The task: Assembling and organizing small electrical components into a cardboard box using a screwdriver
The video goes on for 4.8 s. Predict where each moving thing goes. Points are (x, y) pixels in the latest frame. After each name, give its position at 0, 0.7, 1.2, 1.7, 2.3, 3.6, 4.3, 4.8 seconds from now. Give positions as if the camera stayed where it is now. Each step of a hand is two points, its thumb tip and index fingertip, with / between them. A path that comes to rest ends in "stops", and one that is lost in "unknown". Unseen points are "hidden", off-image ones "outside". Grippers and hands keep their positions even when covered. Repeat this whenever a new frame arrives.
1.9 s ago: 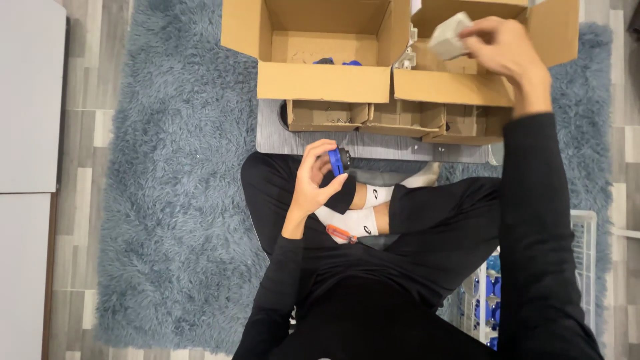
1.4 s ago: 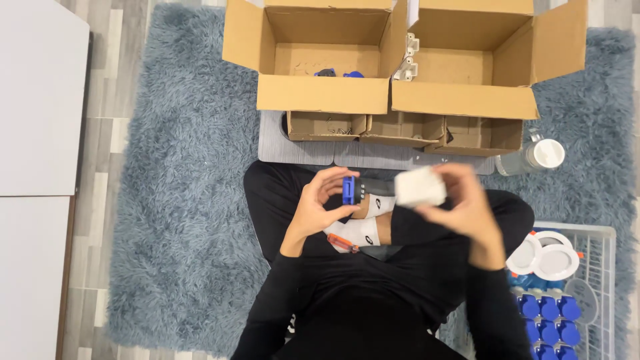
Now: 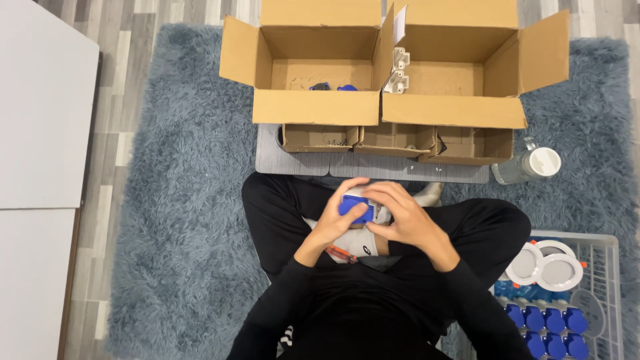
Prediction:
blue socket with flip lid: (355, 208) (338, 205) (340, 201) (338, 202) (347, 189) (340, 195) (353, 201) (367, 210)
white plastic socket housing: (366, 203) (345, 193) (348, 192) (347, 192) (364, 188) (355, 192) (359, 190) (365, 193)
left hand: (367, 208)/(367, 180) (349, 196)/(345, 180) (355, 202)/(344, 178) (352, 199)/(344, 179) (357, 180)/(359, 169) (353, 191)/(353, 175) (372, 211)/(364, 184) (382, 220)/(369, 191)
right hand: (364, 220)/(364, 193) (364, 134)/(373, 133) (367, 137)/(381, 125) (384, 146)/(390, 126) (365, 147)/(367, 136) (375, 202)/(369, 192) (373, 203)/(375, 196) (379, 188)/(379, 199)

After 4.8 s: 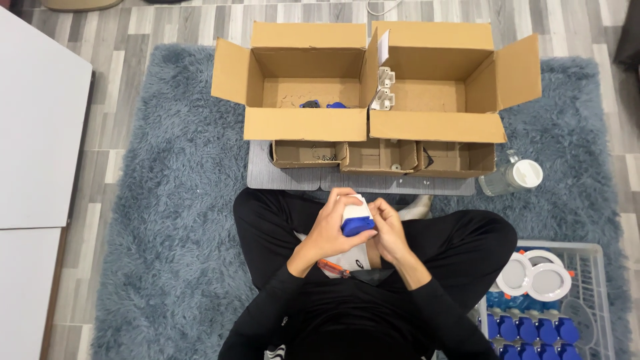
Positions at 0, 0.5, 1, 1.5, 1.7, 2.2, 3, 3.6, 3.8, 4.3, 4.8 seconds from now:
blue socket with flip lid: (358, 226) (343, 221) (343, 211) (347, 197) (348, 195) (352, 184) stops
white plastic socket housing: (356, 209) (349, 210) (349, 203) (349, 199) (350, 197) (352, 187) stops
orange-handled screwdriver: (334, 268) (334, 268) (330, 268) (338, 259) (363, 245) (413, 175) (374, 145) (439, 169) (439, 171) (436, 173) (423, 171)
small metal screw: hidden hidden hidden hidden hidden hidden hidden (336, 170) (335, 173) (334, 179) (325, 181)
left hand: (373, 235)/(360, 207) (360, 240)/(355, 211) (354, 226)/(350, 196) (358, 211)/(348, 183) (358, 209)/(347, 182) (362, 199)/(347, 171) (366, 197)/(341, 168) (336, 183)/(330, 166) (336, 183)/(331, 170) (333, 186)/(331, 178) (325, 183)/(327, 177)
right hand: (369, 204)/(370, 215) (367, 216)/(359, 231) (333, 278)/(335, 266) (340, 271)/(339, 256) (358, 255)/(354, 236) (426, 185)/(457, 174) (379, 150)/(394, 140) (463, 167)/(483, 156) (462, 170)/(481, 158) (460, 173)/(479, 160) (445, 171)/(466, 155)

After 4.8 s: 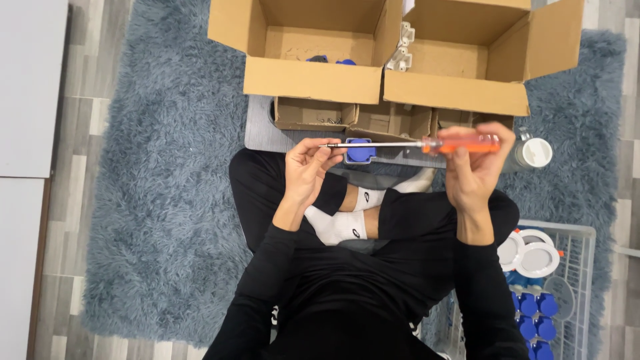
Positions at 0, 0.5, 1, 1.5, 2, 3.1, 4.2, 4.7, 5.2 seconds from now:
orange-handled screwdriver: (442, 145) (447, 106) (416, 104) (391, 98) (387, 106) (389, 99) (391, 109) (390, 113) (383, 107)
small metal screw: (328, 146) (376, 135) hidden hidden hidden hidden hidden hidden hidden
left hand: (328, 148)/(330, 141) (367, 167)/(358, 138) (369, 164)/(357, 138) (366, 167)/(356, 140) (365, 169)/(355, 143) (365, 167)/(354, 141) (367, 172)/(355, 145) (359, 163)/(355, 145) (357, 162)/(354, 145)
right hand: (462, 145)/(487, 129) (446, 106)/(485, 73) (408, 109)/(424, 68) (371, 107)/(385, 65) (392, 120)/(376, 72) (358, 104)/(374, 60) (395, 122)/(375, 81) (368, 112)/(380, 76) (368, 115)/(374, 75)

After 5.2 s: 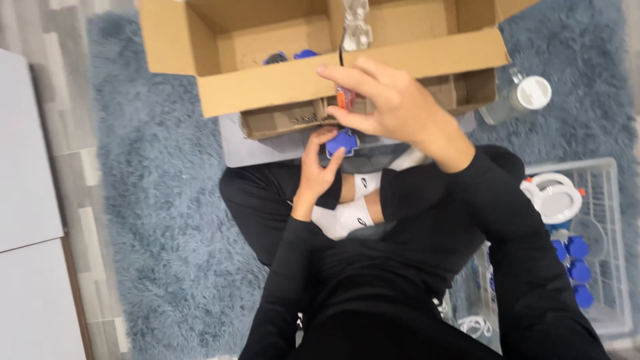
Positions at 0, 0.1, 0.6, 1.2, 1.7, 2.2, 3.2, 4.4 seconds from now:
orange-handled screwdriver: (344, 99) (349, 103) (349, 100) (370, 117) (427, 120) (343, 106) (417, 153) (433, 146)
left hand: (343, 152)/(336, 136) (344, 153)/(337, 137) (345, 152)/(338, 135) (346, 155)/(338, 136) (351, 155)/(344, 138) (352, 157)/(344, 134) (319, 168)/(318, 159) (326, 164)/(322, 159)
right hand: (333, 110)/(324, 70) (323, 104)/(329, 64) (341, 113)/(326, 75) (367, 127)/(364, 102) (439, 112)/(410, 122) (335, 113)/(352, 94) (437, 146)/(455, 133) (444, 146)/(472, 127)

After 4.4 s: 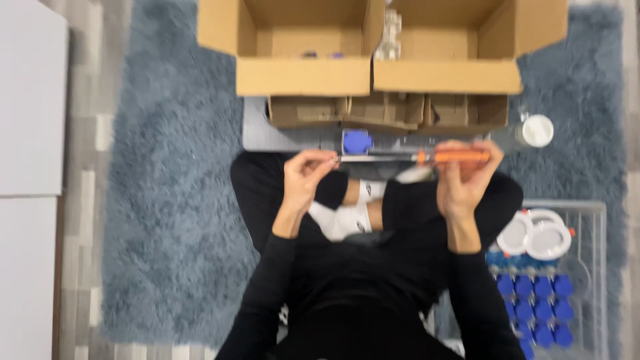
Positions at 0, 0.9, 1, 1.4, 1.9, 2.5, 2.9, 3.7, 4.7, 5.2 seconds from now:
orange-handled screwdriver: (440, 157) (421, 128) (413, 129) (393, 129) (389, 136) (385, 133) stops
small metal screw: (337, 159) (365, 151) hidden hidden hidden hidden hidden hidden hidden hidden
left hand: (334, 162)/(331, 156) (368, 160)/(358, 138) (367, 159)/(357, 137) (365, 158)/(356, 139) stops
right hand: (452, 157)/(479, 143) (419, 134)/(445, 102) (414, 138)/(432, 101) (376, 134)/(391, 99) (393, 143)/(378, 103) (379, 139)/(370, 98) (374, 135)/(372, 102) (373, 133)/(374, 102) (363, 136)/(370, 100) (368, 135)/(369, 105)

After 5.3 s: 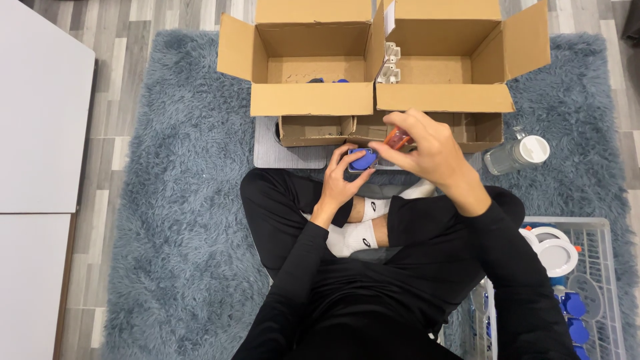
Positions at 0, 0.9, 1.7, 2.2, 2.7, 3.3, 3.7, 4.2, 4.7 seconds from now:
orange-handled screwdriver: (395, 140) (391, 141) (402, 145) (380, 121) (376, 124) (403, 119) (405, 121) (422, 119) (428, 125)
left hand: (373, 170)/(365, 152) (372, 170)/(365, 152) (375, 168)/(366, 149) (375, 163)/(368, 145) (368, 162)/(359, 141) (325, 125)/(326, 113) (318, 123)/(323, 118) (309, 123)/(310, 120) (315, 129)/(312, 126)
right hand: (376, 144)/(383, 117) (376, 143)/(377, 114) (388, 152)/(406, 118) (375, 127)/(393, 112) (372, 127)/(388, 111) (405, 119)/(432, 104) (411, 119)/(437, 105) (436, 117)/(462, 105) (447, 125)/(474, 111)

